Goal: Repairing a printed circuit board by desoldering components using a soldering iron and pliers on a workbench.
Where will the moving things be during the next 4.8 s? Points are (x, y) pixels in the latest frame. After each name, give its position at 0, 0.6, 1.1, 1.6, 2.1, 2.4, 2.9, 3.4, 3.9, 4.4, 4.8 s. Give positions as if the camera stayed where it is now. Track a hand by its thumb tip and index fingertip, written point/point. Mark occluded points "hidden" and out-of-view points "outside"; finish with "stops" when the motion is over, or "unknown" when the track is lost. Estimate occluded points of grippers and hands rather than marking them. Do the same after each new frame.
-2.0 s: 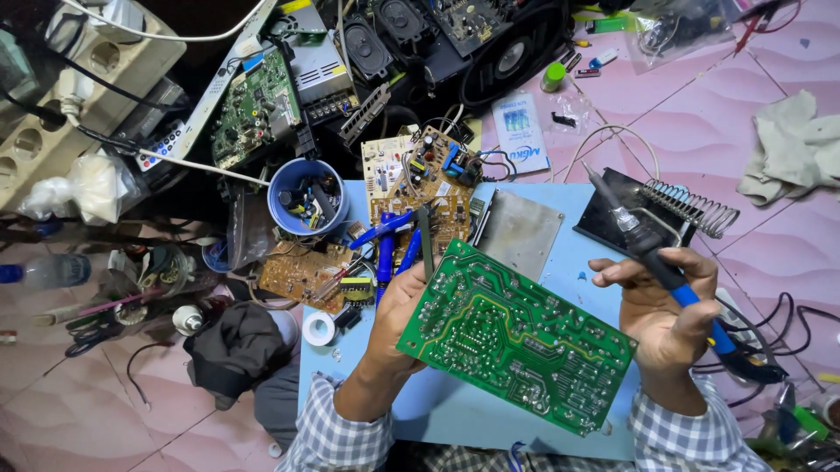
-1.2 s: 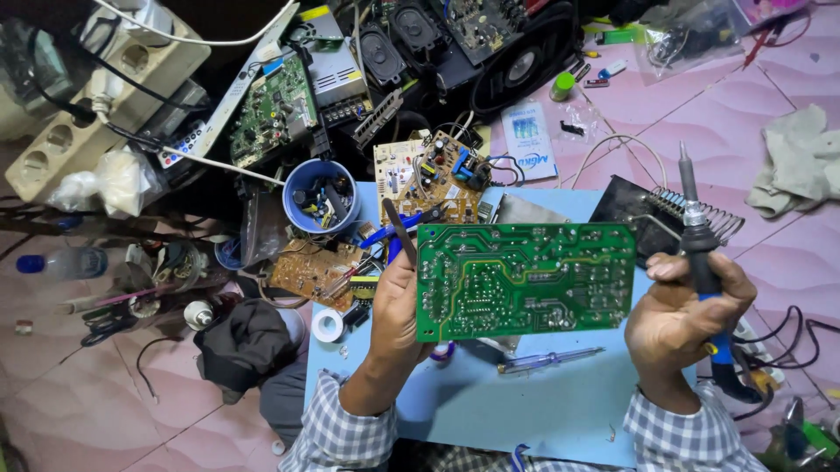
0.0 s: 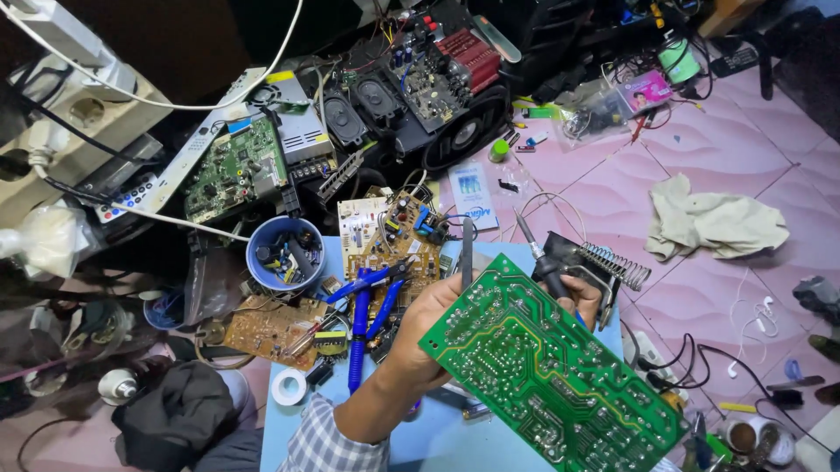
green printed circuit board: (551, 367) (531, 346) (521, 320) (500, 308) (505, 312) (509, 314) (491, 302) (468, 301) stops
blue and black soldering iron: (554, 283) (606, 294) (630, 290) (637, 279) (632, 273) (625, 273) (593, 262) (580, 315) (508, 328) stops
dark metal tweezers: (467, 254) (442, 257) (406, 257) (381, 237) (376, 250) (377, 258) (375, 256) (406, 256) stops
left hand: (489, 298)/(508, 289) (470, 288)/(478, 289) (442, 279)/(459, 272) (420, 263)/(429, 242) (437, 280)/(428, 256) (441, 288)/(437, 272) (418, 285)/(432, 276) (427, 275)/(431, 277) stops
right hand: (655, 300)/(637, 284) (675, 330)/(644, 298) (604, 315)/(634, 277) (600, 306)/(646, 268) (603, 299)/(634, 261) (602, 297)/(626, 258) (555, 282)/(592, 243) (592, 337)/(578, 297) (507, 337)/(517, 325) (509, 331)/(513, 324) (507, 332)/(510, 324)

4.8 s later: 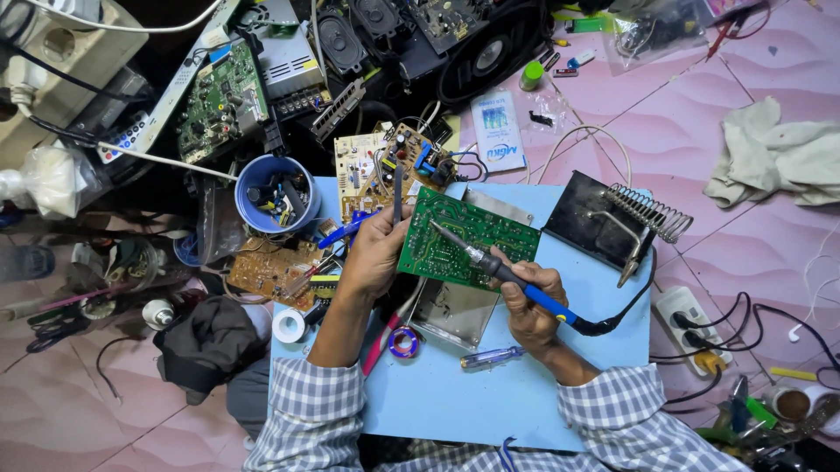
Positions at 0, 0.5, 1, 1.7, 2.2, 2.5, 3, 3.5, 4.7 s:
blue and black soldering iron: (507, 274) (501, 283) (500, 284) (498, 287) stops
right hand: (505, 281)/(510, 272) (494, 290)/(503, 282) (494, 292)/(501, 285) (494, 295)/(499, 288) (489, 302)/(495, 294) (493, 302)/(498, 292) (493, 303)/(497, 295) (494, 304)/(499, 293) (488, 302)/(491, 293)

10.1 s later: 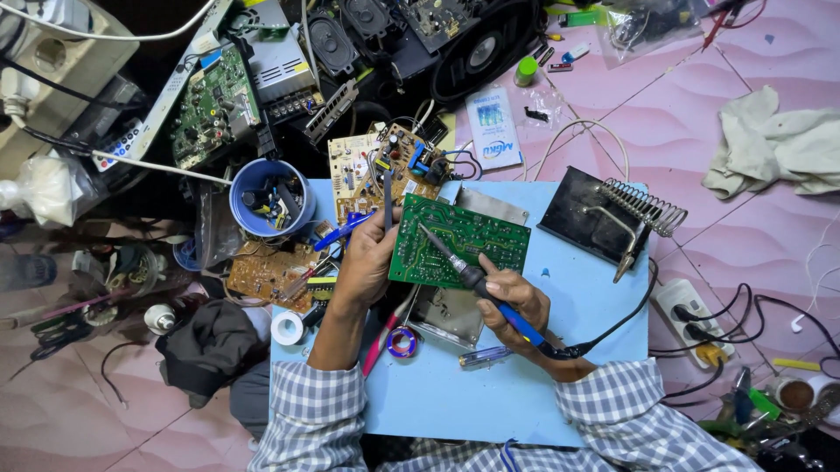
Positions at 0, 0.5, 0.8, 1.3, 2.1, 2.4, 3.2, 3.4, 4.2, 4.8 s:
green printed circuit board: (458, 244) (459, 242) (459, 242) (460, 241) (465, 252) (467, 257) (498, 261) (500, 251) (498, 261) (510, 283)
blue and black soldering iron: (486, 288) (485, 288) (486, 289) (484, 288) (501, 265) (499, 248) (538, 238) (538, 234) (532, 243) (544, 259)
dark metal tweezers: (387, 202) (388, 202) (390, 202) (392, 199) (387, 207) (392, 216) (408, 230) (418, 208) (427, 201) (378, 235)
left hand: (412, 218)/(418, 213) (412, 221)/(418, 220) (413, 222)/(418, 222) (415, 214)/(421, 215) (399, 229)/(406, 227) (409, 235)/(416, 234) (428, 250)/(435, 243) (442, 229)/(447, 221) (455, 216)/(457, 214) (412, 233)/(419, 215)
right hand: (481, 303)/(485, 291) (482, 303)/(487, 290) (481, 303)/(487, 290) (481, 301)/(485, 288) (472, 310)/(474, 276) (454, 302)/(482, 256) (504, 314)/(527, 235) (509, 315)/(531, 236) (528, 315)/(533, 231) (546, 345)/(540, 249)

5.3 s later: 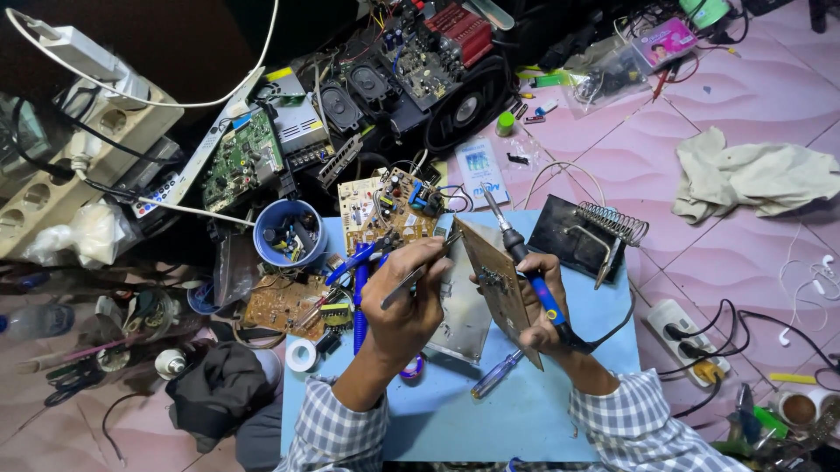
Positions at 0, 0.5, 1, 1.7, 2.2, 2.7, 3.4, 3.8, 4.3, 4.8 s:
green printed circuit board: (499, 288) (494, 288) (458, 295) (446, 294) (443, 289) (473, 306) (521, 339) (466, 314) (438, 293) (442, 287)
blue and black soldering iron: (528, 264) (526, 264) (492, 280) (468, 291) (487, 283) (531, 273) (552, 284) (513, 283) (490, 287) (493, 287)
dark metal tweezers: (417, 273) (426, 280) (380, 303) (355, 294) (355, 289) (410, 350) (523, 461) (400, 348) (358, 280) (358, 273)
left hand: (450, 262)/(444, 249) (457, 264)/(453, 253) (404, 282)/(405, 270) (384, 275)/(383, 261) (385, 267)/(386, 256) (440, 320)/(438, 304) (536, 396)/(539, 379) (427, 327)/(424, 308) (385, 264)/(384, 255) (388, 256)/(388, 247)
right hand: (526, 349)/(523, 272) (506, 358)/(519, 274) (451, 346)/(482, 297) (432, 338)/(452, 299) (483, 302)/(486, 273) (497, 302)/(501, 269) (535, 322)/(543, 287) (499, 314)/(513, 281) (485, 307)/(496, 282) (498, 292)/(494, 279)

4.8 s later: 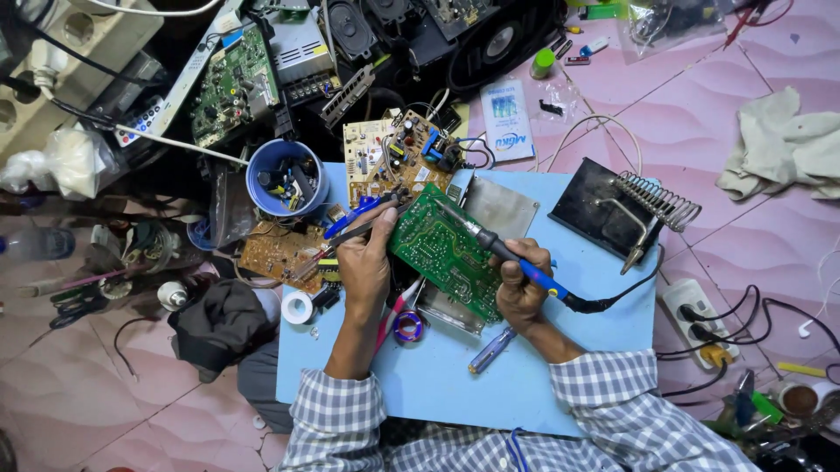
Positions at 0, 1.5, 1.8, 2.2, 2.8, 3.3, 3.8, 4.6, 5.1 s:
blue and black soldering iron: (507, 253) (498, 252) (501, 253) (501, 252) (502, 251) (499, 253) (493, 254) (489, 258) (487, 262)
right hand: (511, 260)/(509, 244) (493, 249)/(498, 248) (492, 249)/(497, 246) (497, 249)/(500, 246) (498, 249)/(501, 246) (492, 251)/(496, 246) (484, 256)/(490, 250) (482, 263)/(487, 259) (478, 269)/(484, 264)

